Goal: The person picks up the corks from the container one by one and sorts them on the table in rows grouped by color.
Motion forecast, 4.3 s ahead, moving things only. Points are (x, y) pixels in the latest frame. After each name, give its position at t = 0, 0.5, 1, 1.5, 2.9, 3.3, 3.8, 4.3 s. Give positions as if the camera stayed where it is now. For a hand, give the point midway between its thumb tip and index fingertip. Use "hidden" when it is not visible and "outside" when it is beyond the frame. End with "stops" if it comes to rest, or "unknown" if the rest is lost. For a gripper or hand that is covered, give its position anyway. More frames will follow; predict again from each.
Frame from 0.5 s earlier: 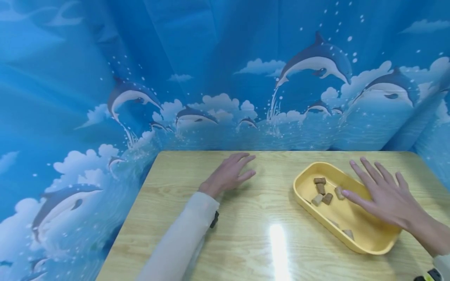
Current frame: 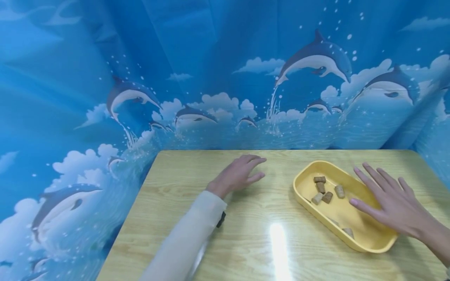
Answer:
left hand: (265, 167) (274, 168) (286, 169) (302, 174) (321, 198) (319, 201) (320, 200) (325, 200)
right hand: (354, 184) (358, 193) (362, 200) stops

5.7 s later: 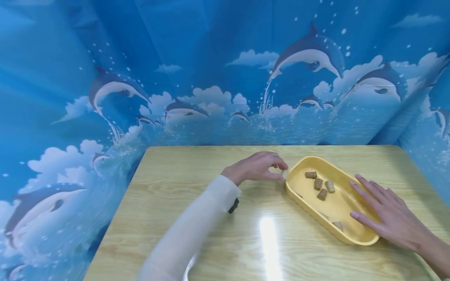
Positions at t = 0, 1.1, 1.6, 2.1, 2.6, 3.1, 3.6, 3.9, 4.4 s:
light beige cork: (285, 174) (242, 177) (231, 177) stops
left hand: (286, 175) (242, 179) (231, 178) (229, 178) (230, 178) (232, 175) (242, 173) (253, 172) (276, 177)

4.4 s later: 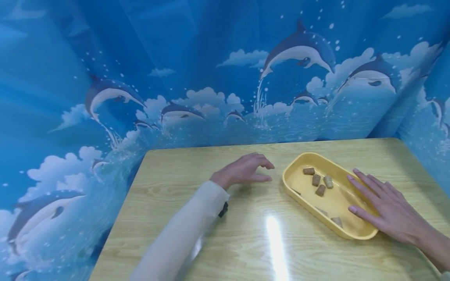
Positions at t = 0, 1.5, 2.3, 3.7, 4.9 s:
light beige cork: (323, 212) (323, 212) (324, 211) (323, 193) (323, 192)
left hand: (273, 175) (322, 199) (325, 212) (326, 201) (323, 195)

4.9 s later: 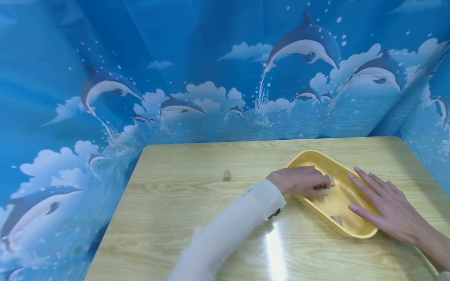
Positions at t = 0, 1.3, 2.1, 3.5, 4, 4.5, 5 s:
light beige cork: (324, 191) (299, 170) (257, 165) (243, 174) (237, 173) stops
left hand: (324, 194) (299, 173) (257, 167) (245, 177) (240, 175) stops

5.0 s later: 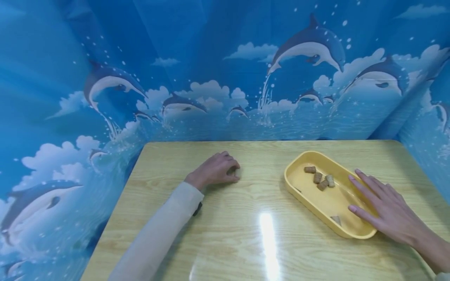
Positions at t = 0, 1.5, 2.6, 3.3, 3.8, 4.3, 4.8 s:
left hand: (239, 175) (245, 172) (272, 167) (288, 166) (302, 170) (312, 175) (318, 176)

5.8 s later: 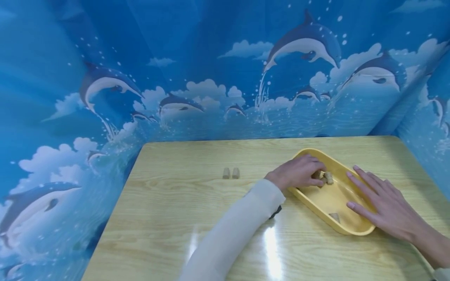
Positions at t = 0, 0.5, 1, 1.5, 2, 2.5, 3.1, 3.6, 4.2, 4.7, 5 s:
light beige cork: (328, 178) (328, 178) (329, 179) (329, 180) (330, 182) (329, 182) (326, 180) (323, 178) (316, 168) (294, 156) (279, 155)
left hand: (325, 180) (329, 180) (331, 180) (329, 177) (327, 182) (333, 183) (329, 186) (327, 179) (319, 169) (296, 157) (281, 156)

